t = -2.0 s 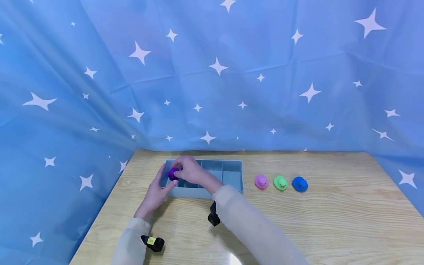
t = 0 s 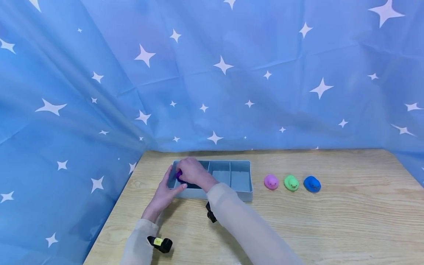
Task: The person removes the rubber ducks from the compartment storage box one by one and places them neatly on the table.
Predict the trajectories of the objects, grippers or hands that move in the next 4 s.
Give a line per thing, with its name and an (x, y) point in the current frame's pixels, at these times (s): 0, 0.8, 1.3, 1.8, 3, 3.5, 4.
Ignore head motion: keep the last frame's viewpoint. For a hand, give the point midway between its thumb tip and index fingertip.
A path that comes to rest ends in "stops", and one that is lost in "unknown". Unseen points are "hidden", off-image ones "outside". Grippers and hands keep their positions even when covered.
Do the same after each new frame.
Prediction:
purple rubber duck: (179, 174) (179, 178) (178, 175) (178, 169) (220, 164) (232, 165) (250, 164)
right hand: (183, 175) (183, 179) (181, 177) (180, 169) (223, 165) (236, 166) (255, 165)

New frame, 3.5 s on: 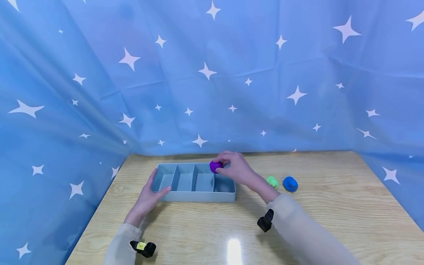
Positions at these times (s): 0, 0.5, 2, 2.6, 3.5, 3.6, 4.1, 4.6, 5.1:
purple rubber duck: (216, 166) (233, 165) (295, 170) (306, 179) (309, 183) stops
right hand: (220, 167) (237, 166) (301, 171) (311, 179) (314, 183) stops

